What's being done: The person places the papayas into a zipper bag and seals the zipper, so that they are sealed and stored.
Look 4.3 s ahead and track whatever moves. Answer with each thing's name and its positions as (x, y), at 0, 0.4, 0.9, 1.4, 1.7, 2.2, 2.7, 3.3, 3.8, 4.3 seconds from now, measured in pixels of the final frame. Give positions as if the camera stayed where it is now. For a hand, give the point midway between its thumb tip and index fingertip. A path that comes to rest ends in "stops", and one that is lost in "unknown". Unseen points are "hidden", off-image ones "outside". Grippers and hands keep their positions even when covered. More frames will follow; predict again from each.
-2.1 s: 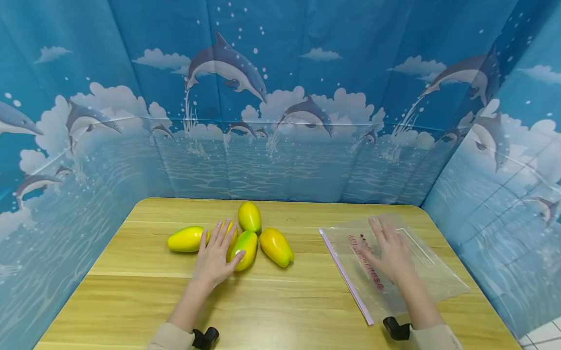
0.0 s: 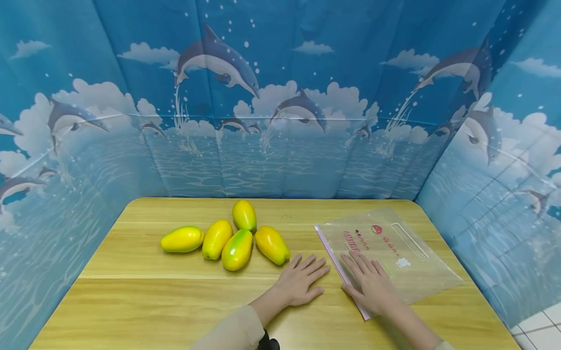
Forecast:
right hand: (350, 270) (349, 273) (348, 274) (348, 275) (349, 275) (353, 278) (355, 282) (362, 284) (360, 282) (362, 277)

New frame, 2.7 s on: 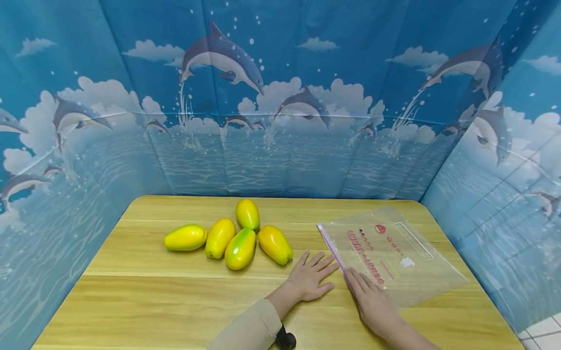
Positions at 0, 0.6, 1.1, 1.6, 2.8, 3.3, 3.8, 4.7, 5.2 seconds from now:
right hand: (359, 283) (366, 285) (364, 282) (366, 278) (371, 273) (372, 273) (378, 276) stops

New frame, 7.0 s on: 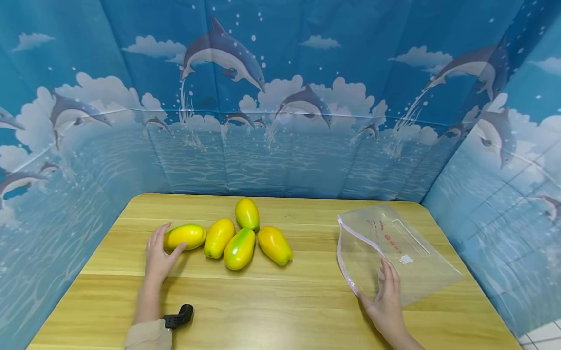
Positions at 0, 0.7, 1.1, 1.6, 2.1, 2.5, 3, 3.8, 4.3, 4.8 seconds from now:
yellow-green papaya: (185, 237) (185, 237) (185, 237) (186, 237) (186, 237) (186, 231) (200, 222) (240, 224) (277, 237) (305, 246)
left hand: (187, 233) (184, 239) (184, 240) (185, 241) (185, 240) (186, 235) (200, 228) (240, 229) (276, 241) (307, 252)

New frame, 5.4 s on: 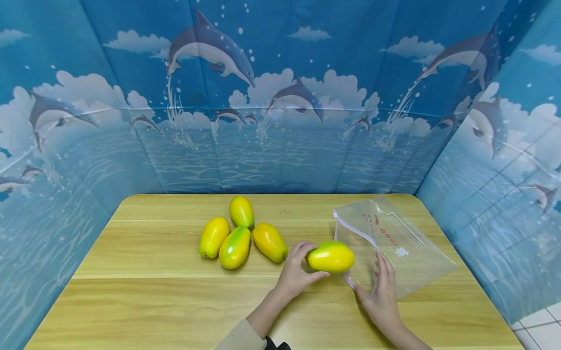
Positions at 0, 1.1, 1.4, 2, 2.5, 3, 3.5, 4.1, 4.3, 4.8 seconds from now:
yellow-green papaya: (330, 258) (350, 262) (352, 261) (354, 260) (356, 257) (358, 256) (362, 255) (368, 254) (370, 254) (373, 253)
left hand: (333, 261) (354, 262) (355, 260) (352, 258) (354, 259) (356, 257) (361, 255) (365, 254) (368, 254) (370, 254)

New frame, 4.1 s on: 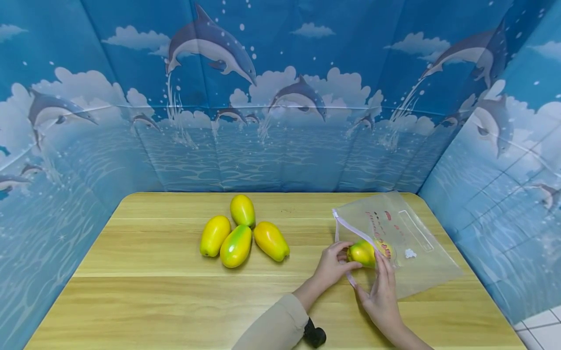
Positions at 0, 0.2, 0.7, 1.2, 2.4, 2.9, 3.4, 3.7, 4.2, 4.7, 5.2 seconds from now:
left hand: (367, 254) (370, 254) (373, 254) (369, 254) (317, 253) (277, 239) (237, 233) (221, 235) (219, 237) stops

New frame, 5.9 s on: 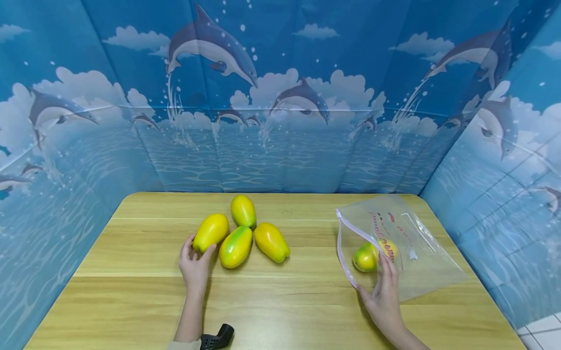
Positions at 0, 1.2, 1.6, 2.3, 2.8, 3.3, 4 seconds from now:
yellow papaya with green tip: (210, 233) (261, 226) (288, 238) (326, 260) (335, 267) (339, 264) (352, 263)
left hand: (213, 239) (261, 233) (288, 242) (325, 263) (335, 268) (340, 264) (353, 262)

